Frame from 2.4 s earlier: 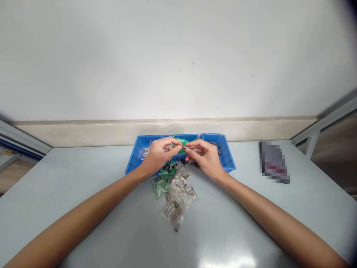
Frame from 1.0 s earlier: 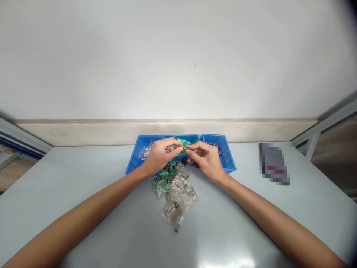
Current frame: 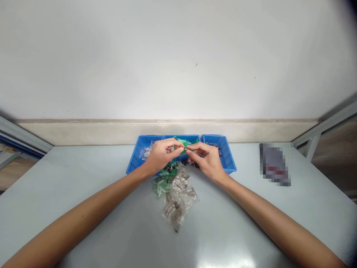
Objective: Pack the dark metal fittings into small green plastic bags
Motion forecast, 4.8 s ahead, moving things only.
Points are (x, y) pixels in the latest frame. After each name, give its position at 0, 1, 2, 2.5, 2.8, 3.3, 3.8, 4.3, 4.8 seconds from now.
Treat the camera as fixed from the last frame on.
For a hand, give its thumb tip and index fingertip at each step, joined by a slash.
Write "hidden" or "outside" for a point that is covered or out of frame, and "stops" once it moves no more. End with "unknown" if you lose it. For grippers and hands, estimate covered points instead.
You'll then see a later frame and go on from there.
small clear plastic bag: (182, 180) (182, 180) (182, 180) (179, 181) (181, 159) (186, 149) (184, 147) (185, 145) (185, 144)
left hand: (183, 148)/(184, 151) (183, 147)/(180, 149) (181, 145)/(180, 143) (181, 144)/(181, 144) (179, 141)/(181, 146) (185, 150)/(183, 151) stops
right hand: (187, 152)/(186, 151) (193, 141)/(193, 141) (186, 175)/(185, 178) (186, 177)/(181, 179) (187, 158)/(186, 160) (191, 147)/(192, 147) (186, 151)/(187, 154) stops

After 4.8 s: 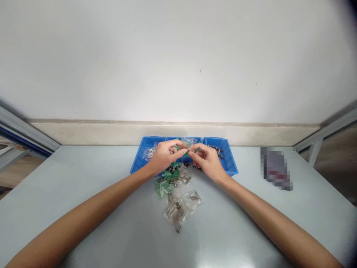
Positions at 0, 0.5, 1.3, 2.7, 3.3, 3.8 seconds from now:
small clear plastic bag: (189, 145) (188, 144) (188, 145) (185, 150) (185, 148) (169, 142)
left hand: (187, 151)/(185, 152) (187, 151)/(185, 151) (187, 152)/(185, 153) (185, 155)/(183, 156) (186, 154)/(183, 156) (167, 144)/(162, 148)

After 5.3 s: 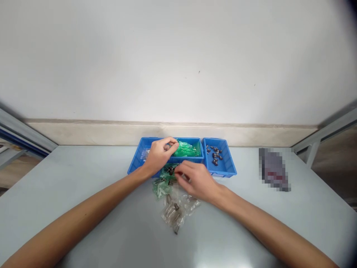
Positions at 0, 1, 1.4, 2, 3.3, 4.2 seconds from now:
small green plastic bag: (173, 172) (183, 150) stops
left hand: (179, 144)/(177, 148) (182, 148)/(183, 148) (182, 150)/(184, 148) (184, 153)/(185, 149) (184, 154)/(184, 152) (185, 155)/(185, 153)
right hand: (178, 173)/(175, 177) (188, 152)/(187, 150) (188, 152)/(187, 150) (188, 152)/(188, 150) (188, 152)/(187, 151) (188, 154)/(187, 154)

